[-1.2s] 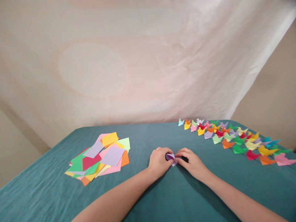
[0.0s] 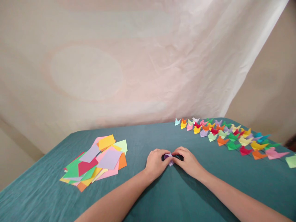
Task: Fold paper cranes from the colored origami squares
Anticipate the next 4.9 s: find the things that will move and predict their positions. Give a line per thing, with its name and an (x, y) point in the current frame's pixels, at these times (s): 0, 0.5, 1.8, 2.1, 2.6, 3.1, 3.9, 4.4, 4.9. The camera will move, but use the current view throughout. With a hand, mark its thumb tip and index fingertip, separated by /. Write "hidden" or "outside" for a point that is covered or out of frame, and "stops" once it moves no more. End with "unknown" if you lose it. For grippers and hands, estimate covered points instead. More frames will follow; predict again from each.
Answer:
left hand: (171, 158)/(172, 154) (171, 157)/(172, 154) (173, 159)/(174, 155) (174, 161)/(173, 156) (172, 161)/(173, 157) (173, 162)/(173, 157) (174, 161)/(175, 160) stops
right hand: (172, 158)/(171, 156) (172, 158)/(171, 157) (173, 156)/(172, 157) (173, 156)/(172, 157) (174, 158)/(172, 157) (175, 158)/(173, 159) (176, 159)/(176, 161) stops

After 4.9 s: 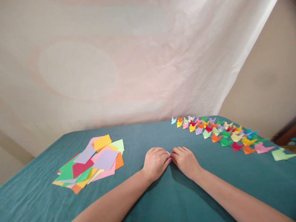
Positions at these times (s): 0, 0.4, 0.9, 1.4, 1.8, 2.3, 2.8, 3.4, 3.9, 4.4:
left hand: (171, 159)/(171, 158) (170, 159)/(170, 159) (173, 166)/(172, 159) (175, 167)/(172, 159) (172, 164)/(172, 157) (172, 164)/(171, 159) (174, 166)/(172, 158) (173, 169)/(172, 159) (165, 163)/(170, 162) (165, 164)/(170, 159)
right hand: (173, 155)/(172, 159) (173, 156)/(173, 159) (173, 156)/(173, 159) (176, 156)/(171, 156) (175, 161)/(172, 161) (176, 161)/(172, 160) (178, 160)/(174, 159) (178, 160)/(171, 157) (174, 160)/(170, 160) (173, 162)/(170, 163)

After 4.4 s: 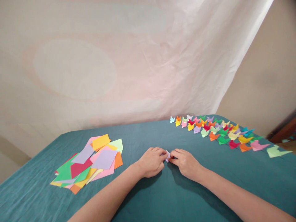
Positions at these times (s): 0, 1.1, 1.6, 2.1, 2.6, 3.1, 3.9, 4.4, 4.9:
left hand: (164, 162)/(169, 158) (164, 163)/(169, 158) (160, 163)/(165, 161) (160, 156)/(167, 155) (162, 156)/(166, 155) (162, 154)/(166, 153) (160, 153)/(161, 155) (161, 154)/(163, 155) (165, 153)/(163, 152)
right hand: (171, 161)/(168, 162) (174, 155)/(169, 157) (174, 157)/(169, 155) (171, 157)/(166, 157) (171, 156)/(165, 152) (168, 152)/(165, 151) stops

